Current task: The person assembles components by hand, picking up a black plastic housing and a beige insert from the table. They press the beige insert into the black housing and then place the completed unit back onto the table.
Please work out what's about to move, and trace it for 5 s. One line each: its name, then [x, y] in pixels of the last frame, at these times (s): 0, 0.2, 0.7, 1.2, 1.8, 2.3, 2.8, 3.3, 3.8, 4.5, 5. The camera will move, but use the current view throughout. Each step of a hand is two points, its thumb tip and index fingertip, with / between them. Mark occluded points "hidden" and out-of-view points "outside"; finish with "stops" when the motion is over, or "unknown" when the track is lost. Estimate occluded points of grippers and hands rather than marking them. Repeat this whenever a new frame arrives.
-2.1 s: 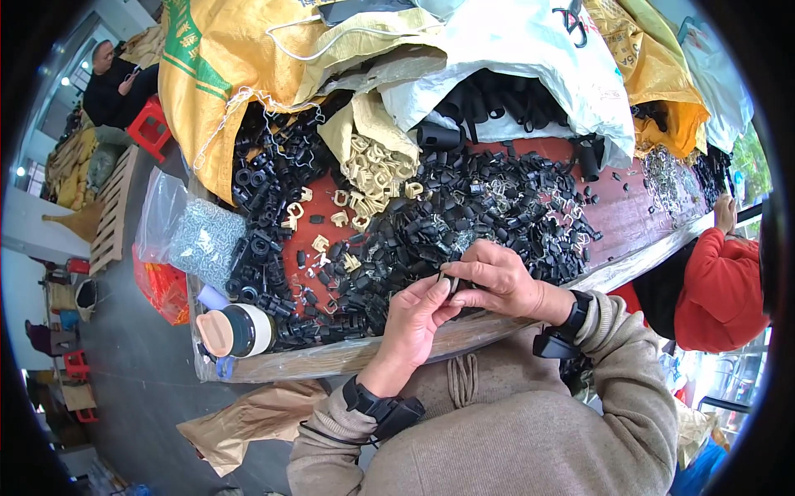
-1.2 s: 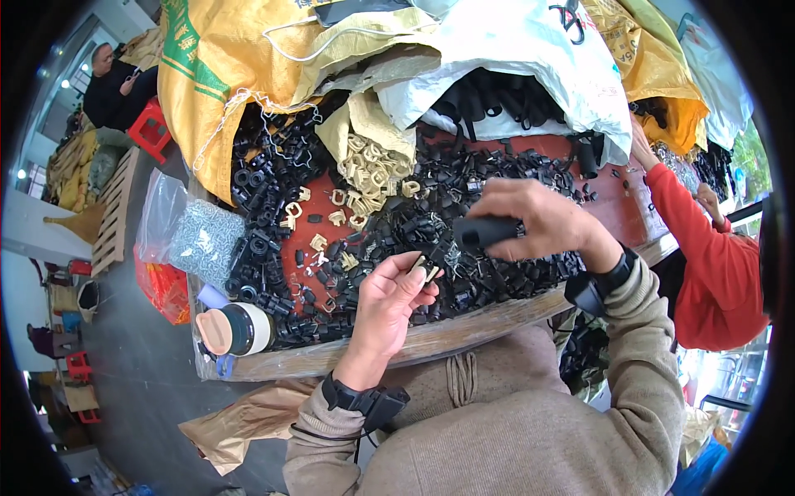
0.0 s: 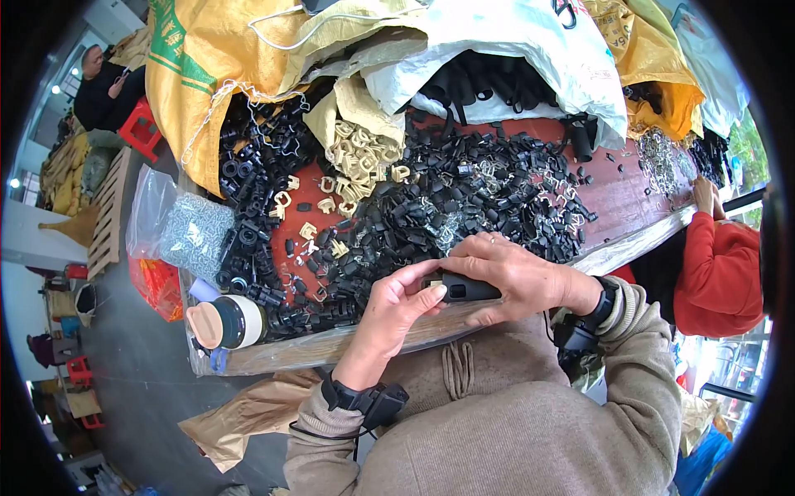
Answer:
black core with beige insert: [437, 285] [442, 291] [457, 300] hidden hidden hidden hidden hidden hidden hidden hidden
black plastic housing: [470, 288] [481, 297] [493, 301] [474, 321] [584, 291] hidden hidden hidden hidden hidden hidden
black cylindrical core: hidden hidden hidden hidden hidden hidden hidden [381, 236] [414, 263] [420, 272] [436, 266]
small wire spring: hidden hidden hidden hidden hidden hidden hidden hidden hidden [465, 235] [456, 260]
left hand: [442, 288]/[440, 262] [453, 292]/[446, 256] [434, 275]/[432, 249] [435, 232]/[451, 215] [396, 210]/[386, 193] [328, 169]/[318, 160] [306, 173]/[302, 162] [372, 253]/[378, 214] [400, 279]/[411, 243] [435, 283]/[436, 266] [461, 272]/[456, 263]
right hand: [474, 318]/[449, 261] [494, 347]/[438, 275] [509, 342]/[451, 292] [486, 349]/[451, 318] [606, 291]/[565, 285] [599, 325]/[597, 304] [493, 245]/[494, 240] [490, 239]/[490, 233] [485, 237]/[485, 232] [477, 241]/[478, 239] [467, 262]/[466, 276]

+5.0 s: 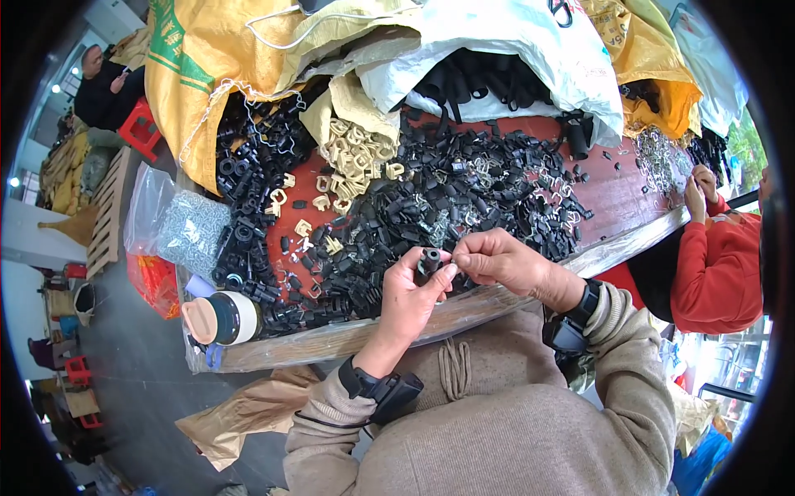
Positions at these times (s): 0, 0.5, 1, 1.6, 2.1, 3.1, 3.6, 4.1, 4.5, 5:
black cylindrical core: [429, 263] [431, 259] [440, 251] [439, 256] [444, 260] [455, 268] [463, 267] [467, 274] [465, 269] [462, 267]
left hand: [453, 269]/[449, 260] [448, 259]/[445, 258] [458, 246]/[454, 249] [460, 256]/[457, 256] unknown
right hand: [460, 259]/[459, 273] [456, 257]/[456, 271] [466, 245]/[467, 254] [469, 243]/[470, 260] [467, 247]/[467, 237] [472, 281]/[468, 272] [476, 288]/[475, 282] [478, 297]/[479, 289] [477, 292]/[479, 286] [553, 204]/[556, 193]

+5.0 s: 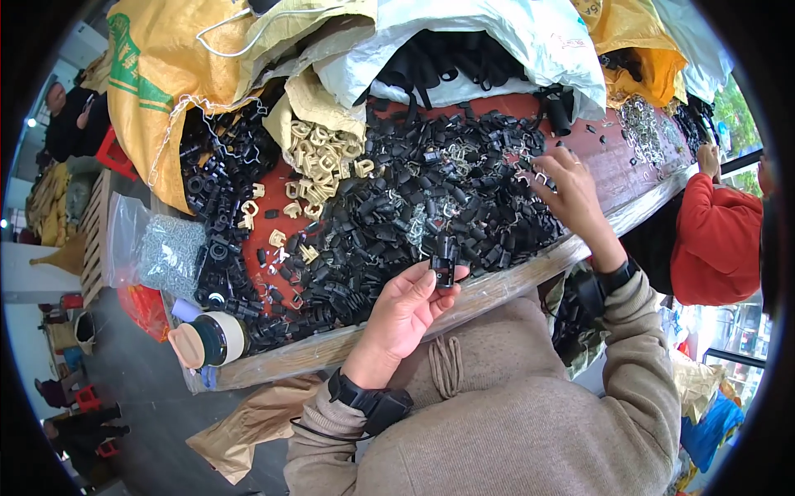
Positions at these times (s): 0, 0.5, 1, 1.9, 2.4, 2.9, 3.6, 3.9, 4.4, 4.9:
black cylindrical core: [443, 263] [442, 262] [444, 259] [436, 256] [445, 269] [448, 273] [402, 247] [372, 247] [398, 244] [400, 254]
beige plastic insert: [364, 167] [364, 167] [364, 167] [364, 167] [364, 167] [364, 167] [364, 167] [381, 189] [419, 237] [432, 256]
silver metal clip: hidden hidden [496, 214] [458, 271] hidden hidden hidden hidden hidden hidden
left hand: [431, 272]/[450, 261] [427, 272]/[445, 261] [427, 270]/[445, 257] [418, 265]/[442, 254] [431, 274]/[442, 260] [437, 279]/[444, 264] [395, 267]/[404, 252] [369, 267]/[377, 252] [386, 261]/[399, 239] [386, 269]/[402, 250]
right hand: [536, 185]/[539, 173] [523, 178]/[526, 175] [506, 204]/[506, 211] [468, 271]/[471, 261] [461, 276]/[463, 270] [465, 283]/[465, 277] [410, 214]/[414, 204] [363, 173]/[371, 167] [437, 232]/[432, 238] [438, 267]/[426, 246]

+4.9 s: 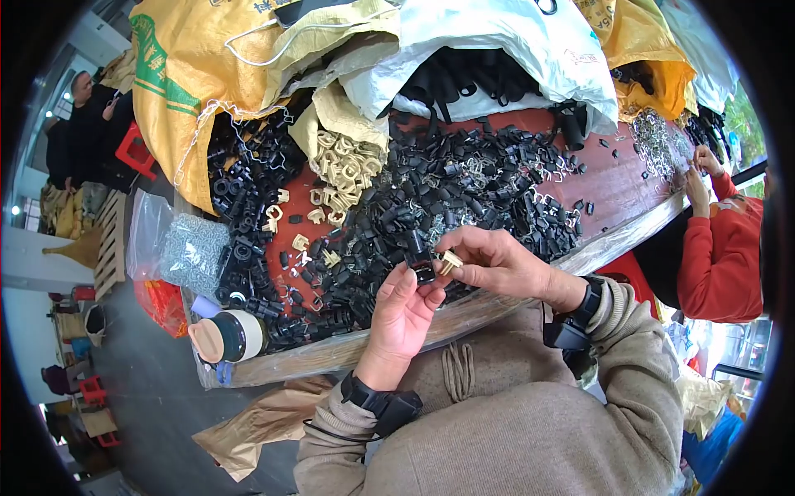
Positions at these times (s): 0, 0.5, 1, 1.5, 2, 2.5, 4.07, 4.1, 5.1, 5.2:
black cylindrical core: [420, 260] [430, 265] [438, 261] [429, 260] [444, 248] [451, 255] [460, 265] [464, 264] [469, 272] [472, 274]
beige plastic insert: [450, 263] [457, 273] [442, 277] [430, 278] [446, 265] [454, 272] [460, 277] [464, 277] [454, 279] [455, 282]
black plastic housing: [573, 130] [573, 130] [573, 130] [573, 130] [573, 130] [573, 130] [577, 126] [577, 127] [517, 259] [516, 265]
small black plastic button: hidden hidden hidden hidden [493, 236] [467, 257] hidden hidden hidden hidden
left hand: [406, 274]/[422, 257] [420, 280]/[429, 262] [431, 285]/[437, 268] [424, 279]/[433, 271] [440, 267]/[444, 260] [451, 273]/[453, 261] [445, 278]/[459, 272] [450, 276]/[464, 270] [449, 277]/[455, 263] [454, 279]/[458, 267]
right hand: [456, 274]/[444, 254] [467, 269]/[466, 269] [453, 269]/[455, 271] [529, 208]/[532, 197] [502, 232]/[500, 239] [472, 258]/[475, 265] [564, 146]/[574, 133] [572, 142]/[582, 131] [507, 289]/[503, 246] [506, 294]/[504, 251]

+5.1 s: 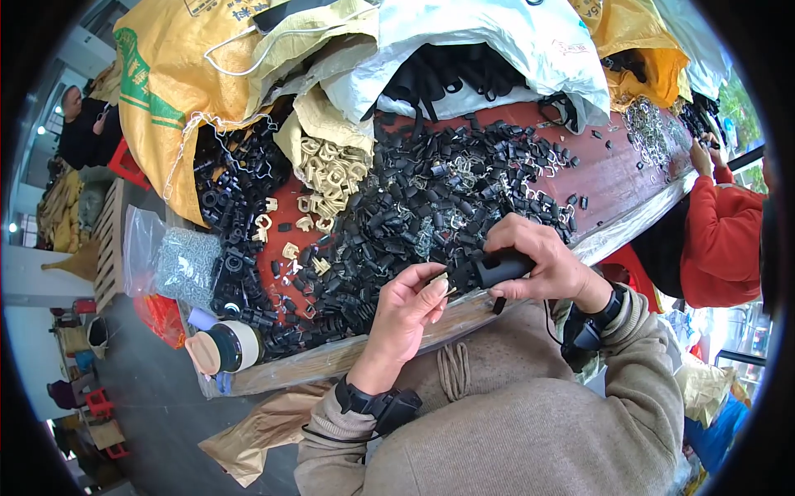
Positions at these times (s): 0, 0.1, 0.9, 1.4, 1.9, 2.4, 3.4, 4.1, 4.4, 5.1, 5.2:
black cylindrical core: [460, 275] [463, 277] [462, 306] [460, 303] [455, 308] hidden hidden hidden hidden hidden hidden
beige plastic insert: [443, 284] [445, 287] [458, 307] hidden hidden hidden hidden hidden hidden hidden hidden
black plastic housing: [503, 267] [503, 272] [487, 306] [483, 309] [487, 310] [491, 323] [574, 295] hidden hidden hidden hidden
left hand: [439, 282]/[445, 267] [443, 284]/[448, 271] [462, 308]/[464, 298] [466, 303]/[468, 292] [457, 300]/[460, 292] [461, 304]/[456, 261] [388, 259]/[369, 226] [269, 248]/[251, 237] [258, 246]/[235, 235] [279, 248]/[280, 226] [289, 252]/[294, 228]
right hand: [498, 292]/[493, 249] [497, 297]/[493, 254] [496, 323]/[477, 290] [479, 324]/[469, 288] [491, 350]/[451, 286] [485, 361]/[445, 307] [578, 324]/[558, 294] [585, 306]/[574, 277] [529, 232]/[524, 223] [506, 215]/[506, 208] [505, 216]/[504, 209]

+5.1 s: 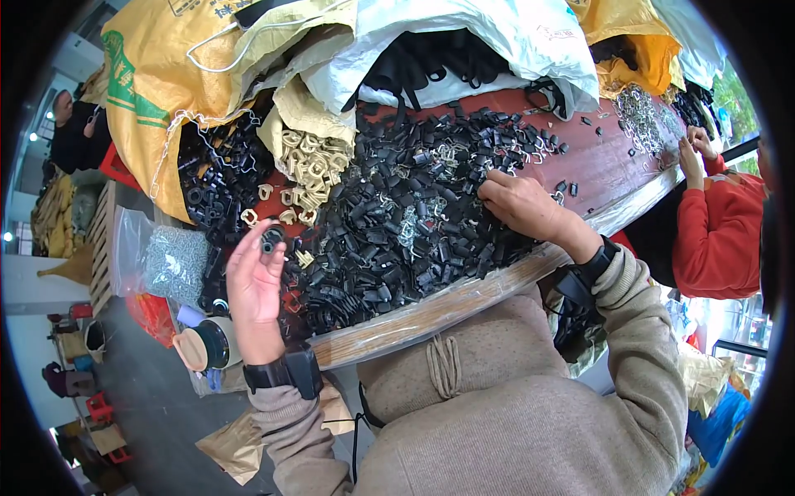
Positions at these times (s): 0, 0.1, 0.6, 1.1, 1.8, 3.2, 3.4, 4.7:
black cylindrical core: [271, 239] [283, 239] [371, 251] [429, 254] [449, 275] [438, 277] [435, 275] [433, 268]
left hand: [261, 242]/[262, 221] [271, 246]/[276, 222] [353, 251]/[371, 235] [411, 255]/[427, 244] [440, 279]/[453, 274] [423, 288]/[440, 279] [418, 284]/[435, 275] [416, 279]/[435, 271]
right hand: [492, 203]/[491, 196] [491, 204]/[489, 197] [476, 218]/[476, 221] [454, 265]/[450, 258] [464, 287]/[457, 279] [495, 166]/[491, 154] [491, 173]/[489, 160] [491, 193]/[492, 180]

